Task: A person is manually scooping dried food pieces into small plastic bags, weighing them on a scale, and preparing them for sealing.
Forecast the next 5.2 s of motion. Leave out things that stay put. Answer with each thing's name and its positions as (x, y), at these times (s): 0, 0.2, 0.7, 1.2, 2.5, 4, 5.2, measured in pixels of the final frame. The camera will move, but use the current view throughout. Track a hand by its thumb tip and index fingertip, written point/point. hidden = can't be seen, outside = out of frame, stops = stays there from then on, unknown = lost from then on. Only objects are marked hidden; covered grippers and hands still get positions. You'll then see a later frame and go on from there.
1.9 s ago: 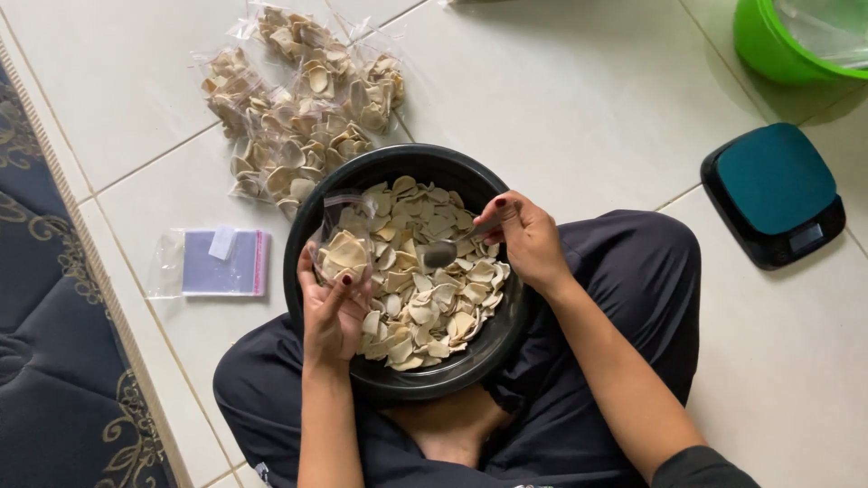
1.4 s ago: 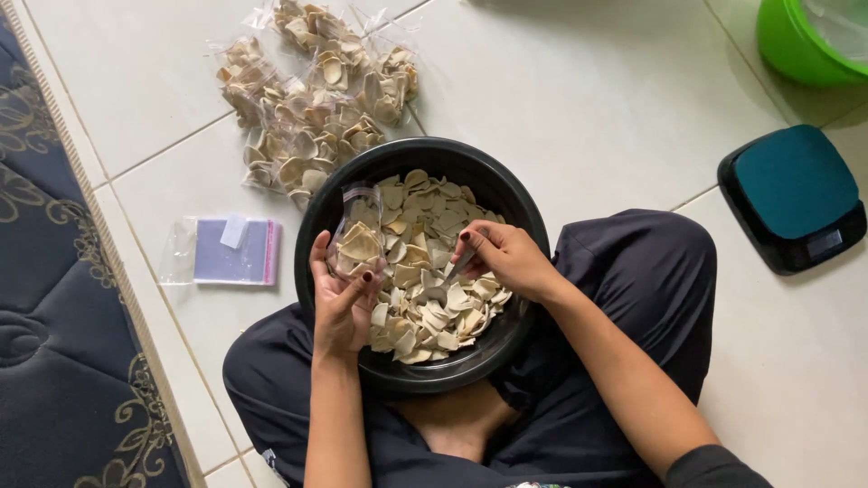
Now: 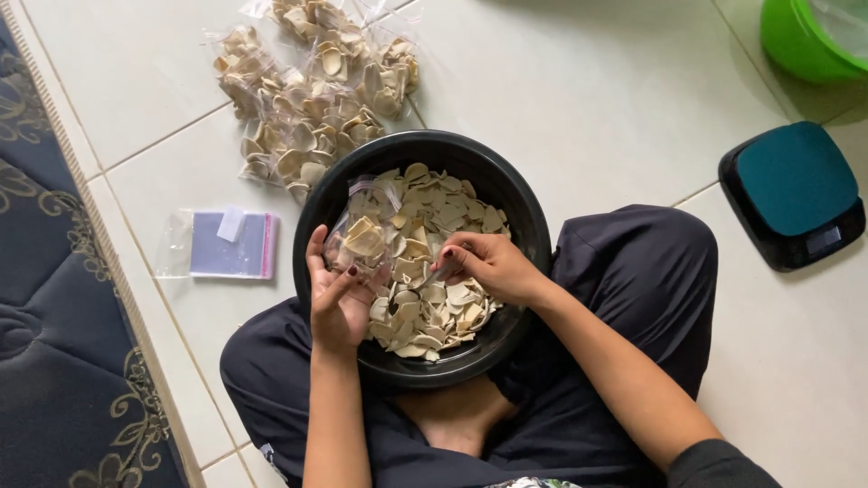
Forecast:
metal spoon: (433, 279) (432, 280) (433, 294) (443, 287) (436, 244) (442, 293) (434, 244)
small clear bag of dried chips: (364, 233) (361, 234) (365, 232) (365, 233) (398, 261) (372, 247) (384, 263)
left hand: (355, 267)/(320, 227) (350, 267)/(319, 228) (355, 265)/(323, 226) (334, 257)/(324, 224) (371, 261)/(377, 232) (333, 264)/(333, 227) (363, 268)/(355, 223)
right hand: (445, 244)/(439, 262) (451, 233)/(443, 255) (442, 255)/(436, 273) (453, 236)/(449, 263) (491, 219)/(465, 229) (447, 245)/(447, 266) (479, 213)/(457, 226)

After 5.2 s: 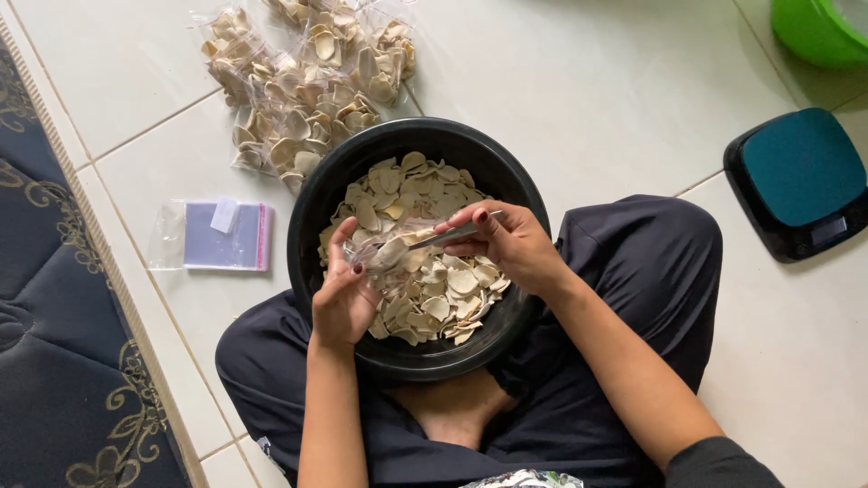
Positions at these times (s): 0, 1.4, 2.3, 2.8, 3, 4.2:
metal spoon: (434, 239) (424, 282) (437, 276) (436, 287) (435, 291) (490, 205)
small clear bag of dried chips: (382, 258) (351, 244) (360, 243) (358, 243) (359, 244) (400, 254)
left hand: (362, 263)/(353, 217) (334, 269)/(317, 229) (334, 264)/(324, 227) (333, 265)/(324, 228) (334, 266)/(324, 229) (364, 264)/(364, 217)
right hand: (480, 207)/(457, 220) (439, 249)/(430, 266) (450, 240)/(439, 249) (437, 260)/(434, 276) (436, 265)/(434, 282) (555, 167)/(525, 184)

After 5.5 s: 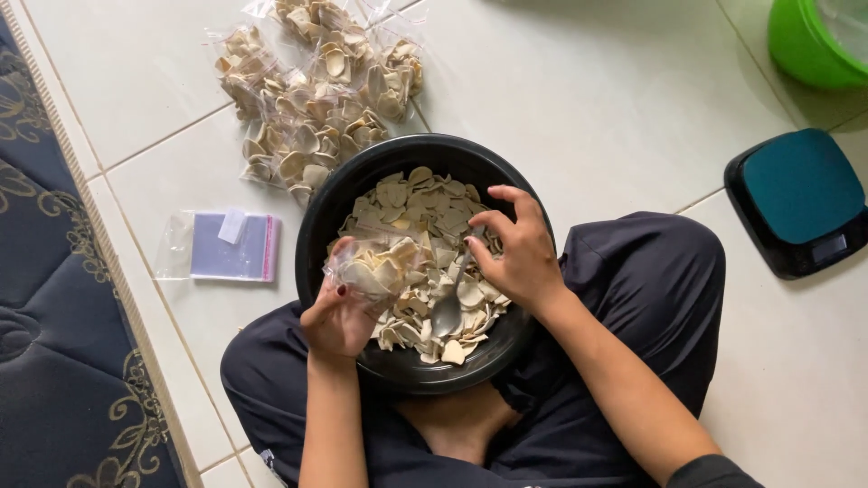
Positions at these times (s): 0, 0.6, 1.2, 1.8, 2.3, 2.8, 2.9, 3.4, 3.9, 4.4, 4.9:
small clear bag of dried chips: (380, 267) (428, 260) (428, 261) (424, 258) (419, 257) (420, 250) (420, 248) (494, 204) outside outside (866, 194)
left hand: (344, 284)/(347, 232) (403, 292)/(373, 242) (417, 294)/(386, 242) (398, 269)/(394, 253) (400, 272)/(392, 271) (403, 273)/(395, 272) (408, 279)/(399, 276) (391, 291)/(391, 269) (378, 302)/(376, 287) stops
right hand: (472, 238)/(475, 223) (442, 263)/(446, 240) (450, 260)/(451, 234) (438, 272)/(448, 224) (446, 256)/(448, 251) (427, 278)/(447, 259) (427, 272)/(440, 258) (527, 220)/(532, 212) outside outside outside

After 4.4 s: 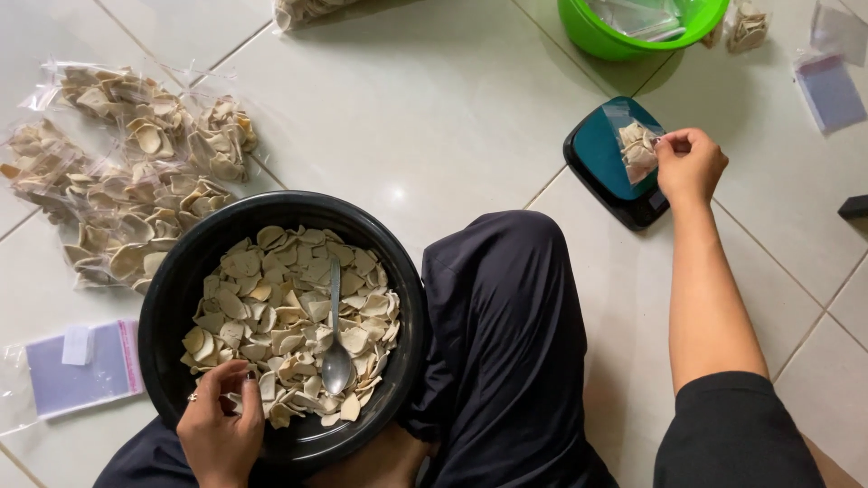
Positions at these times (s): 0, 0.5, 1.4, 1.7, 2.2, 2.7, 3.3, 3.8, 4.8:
metal spoon: (335, 327) (335, 327) (335, 327) (335, 327) (335, 327) (335, 327) (335, 327) (342, 322) (340, 259)
small clear bag of dried chips: (636, 146) (634, 147) (629, 142) (629, 142) (620, 140) (555, 138) (262, 354) stops
left hand: (247, 382)/(239, 366) (246, 381)/(239, 365) (241, 378)/(232, 367) (240, 379)/(233, 370) (243, 381)/(237, 368) (244, 378)/(236, 365) (302, 387)/(223, 340) (281, 376)/(227, 360) (279, 382)/(236, 342)
right hand: (664, 147)/(664, 146) (656, 145)/(661, 142) (558, 235)/(556, 237) (562, 234)/(560, 235) (629, 144)/(654, 114) (578, 139)/(574, 135) (279, 356)/(277, 350) (334, 295)/(334, 278) (382, 211)/(368, 222)

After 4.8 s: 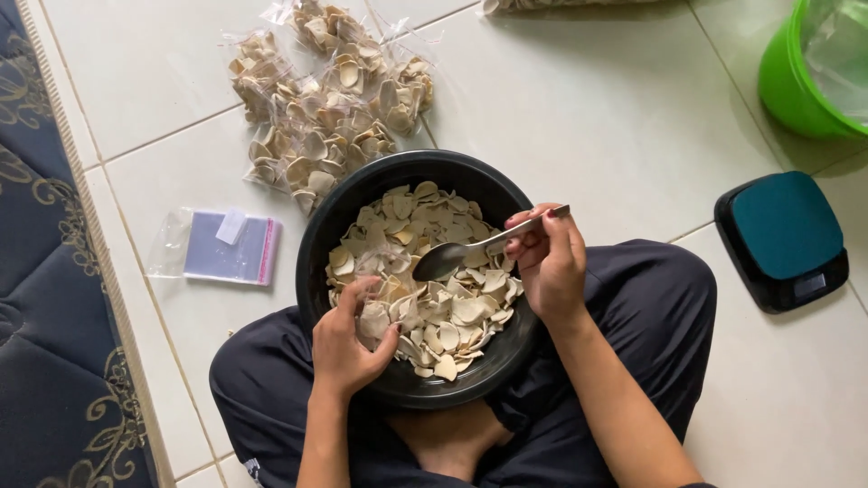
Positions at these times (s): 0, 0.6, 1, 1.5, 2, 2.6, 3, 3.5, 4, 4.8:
metal spoon: (488, 241) (467, 250) (457, 257) (442, 269) (435, 265) (454, 248) (507, 221) (512, 233) stops
small clear bag of dried chips: (384, 301) (386, 307) (386, 310) (385, 312) (386, 312) (391, 304) (387, 291) (345, 293) (297, 213) (290, 162)
left hand: (399, 330)/(378, 281) (398, 330)/(382, 281) (401, 327)/(385, 280) (397, 330)/(381, 278) (391, 329)/(375, 275) (397, 323)/(378, 276) (395, 315)/(364, 272) (340, 309)/(291, 276) (287, 236)/(253, 205) (311, 196)/(272, 180)
right hand: (552, 211)/(534, 217) (518, 216)/(504, 221) (506, 222)/(493, 225) (487, 236)/(474, 235) (483, 236)/(472, 234) (506, 221)/(497, 221) (547, 211)/(539, 210) (539, 209)/(531, 216) stops

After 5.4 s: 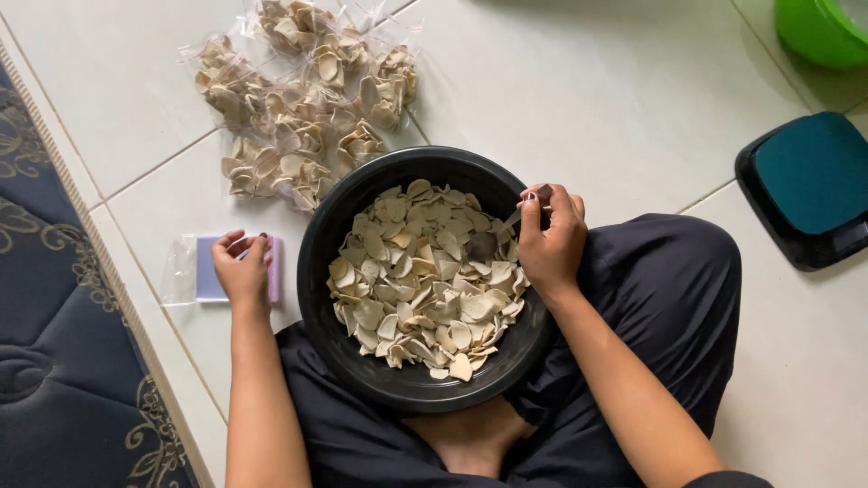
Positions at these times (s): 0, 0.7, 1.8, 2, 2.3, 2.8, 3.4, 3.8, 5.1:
empty clear plastic bag: hidden (233, 271) (358, 266) (368, 263) (402, 257) (411, 237) (422, 234) (419, 234) (411, 236)
left hand: (265, 237)/(238, 235) (262, 288)/(262, 287) (370, 273)/(360, 258) (378, 278)/(368, 266) (379, 278)/(372, 264) (376, 273)/(376, 263) (388, 278)/(380, 262) stops
right hand: (529, 197)/(523, 203) (530, 196)/(523, 202) (526, 199)/(551, 175) (498, 216)/(522, 190) (439, 252)/(444, 219) (451, 246)/(449, 235) (461, 236)/(463, 229) (467, 233)/(463, 230) (458, 243)/(454, 238)

